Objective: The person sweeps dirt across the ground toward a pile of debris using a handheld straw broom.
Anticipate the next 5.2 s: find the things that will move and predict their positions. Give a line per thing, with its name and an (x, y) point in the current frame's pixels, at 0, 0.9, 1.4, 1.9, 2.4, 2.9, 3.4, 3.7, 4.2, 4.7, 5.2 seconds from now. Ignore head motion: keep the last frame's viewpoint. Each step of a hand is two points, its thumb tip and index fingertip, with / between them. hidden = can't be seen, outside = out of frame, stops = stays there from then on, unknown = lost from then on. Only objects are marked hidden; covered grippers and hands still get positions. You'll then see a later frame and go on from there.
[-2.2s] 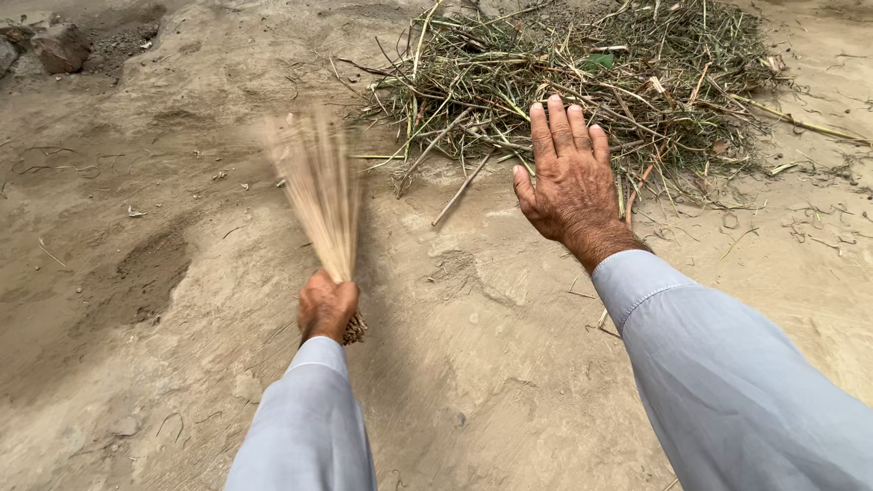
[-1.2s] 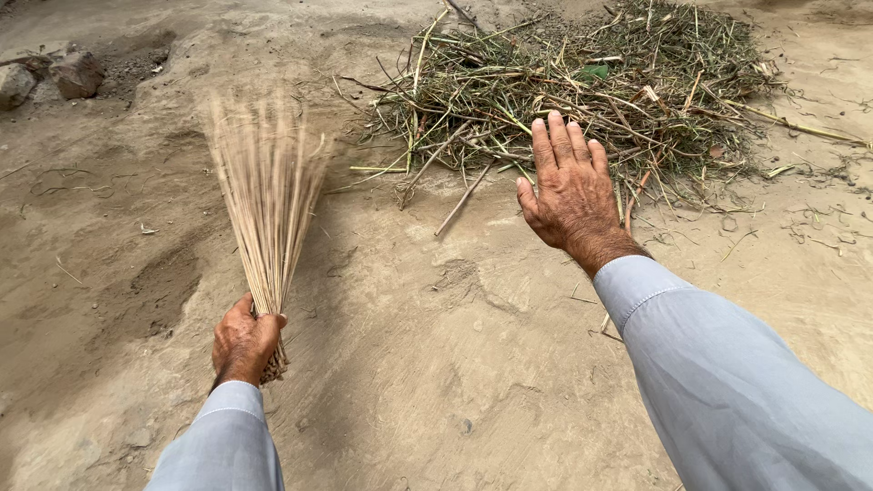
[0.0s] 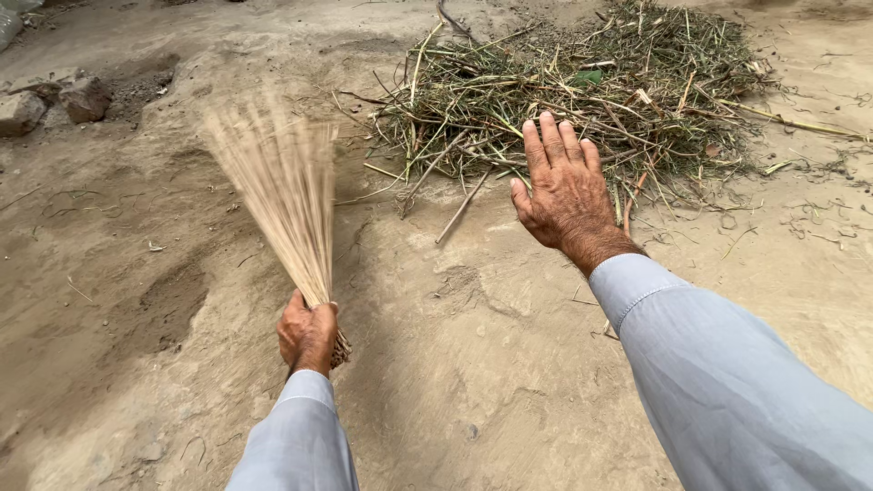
handheld straw broom: (296, 235) (368, 247) (317, 233) (306, 261) (366, 238) (306, 230) (329, 254) (378, 243) (337, 230) (343, 261) (387, 239)
left hand: (323, 309)/(307, 293) (363, 315)/(360, 301) (327, 308)/(314, 291) (328, 317)/(323, 314) (371, 313)/(362, 296) (330, 310)/(312, 290) (354, 317)/(343, 308) (383, 313)/(374, 297) (347, 310)/(333, 289) (355, 308)/(350, 302) (394, 303)/(389, 291)

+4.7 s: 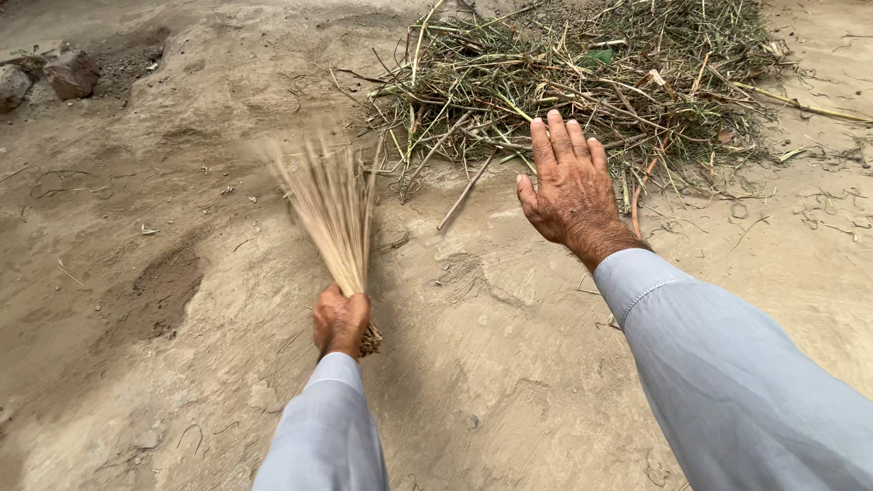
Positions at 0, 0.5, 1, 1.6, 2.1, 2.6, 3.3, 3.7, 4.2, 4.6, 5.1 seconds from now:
handheld straw broom: (342, 247) (388, 224) (309, 236) (350, 242) (328, 231) (302, 232) (358, 229) (268, 242) (291, 248) (336, 213) (224, 212)
left hand: (354, 295)/(349, 289) (394, 291)/(389, 279) (311, 307)/(300, 285) (354, 299)/(347, 285) (339, 302)/(324, 283) (330, 294)/(314, 280) (355, 300)/(343, 281) (269, 314)/(252, 291) (309, 302)/(305, 298) (336, 291)/(327, 272) (263, 297)/(246, 282)
right hand: (524, 176)/(539, 119) (523, 174)/(540, 118) (519, 174)/(536, 116) (526, 178)/(542, 122) (529, 175)/(546, 118) (527, 175)/(544, 118) (521, 173)/(539, 118) (519, 172)/(537, 117) (523, 182)/(538, 131) (522, 179)/(536, 121) (503, 174)/(517, 114)

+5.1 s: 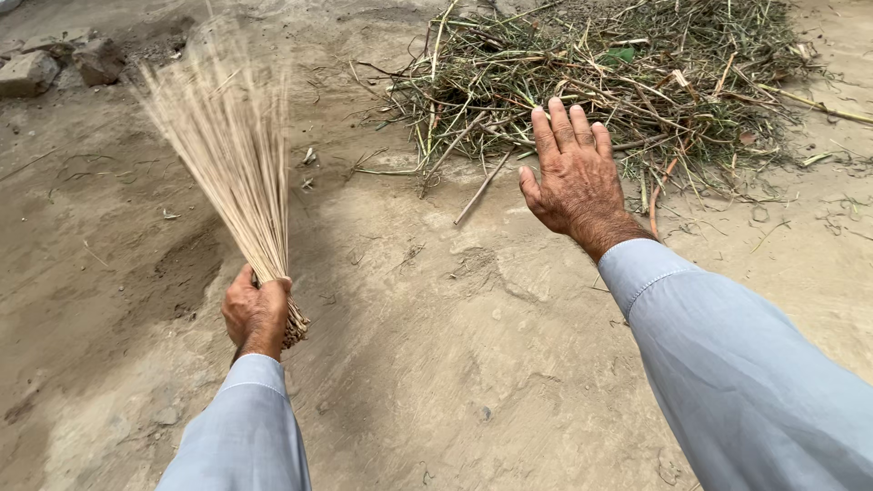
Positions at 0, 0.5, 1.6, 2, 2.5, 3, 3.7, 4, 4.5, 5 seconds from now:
handheld straw broom: (247, 198) (295, 244) (255, 235) (311, 241) (356, 214) (283, 225) (382, 216) (325, 228) (288, 247) (389, 205)
left hand: (281, 283)/(266, 267) (321, 293)/(319, 291) (302, 294)/(282, 286) (333, 280)/(330, 285) (354, 274)/(349, 260) (307, 289)/(298, 281) (376, 274)/(371, 271) (319, 297)/(318, 288) (311, 294)/(308, 287) (388, 277)/(387, 269)
right hand: (524, 168)/(540, 109) (519, 178)/(532, 122) (526, 172)/(542, 119) (532, 167)/(549, 113) (528, 166)/(546, 110) (533, 169)/(550, 115) (522, 184)/(534, 131) (494, 179)/(507, 128) (497, 185)/(515, 137) (509, 176)/(527, 123)

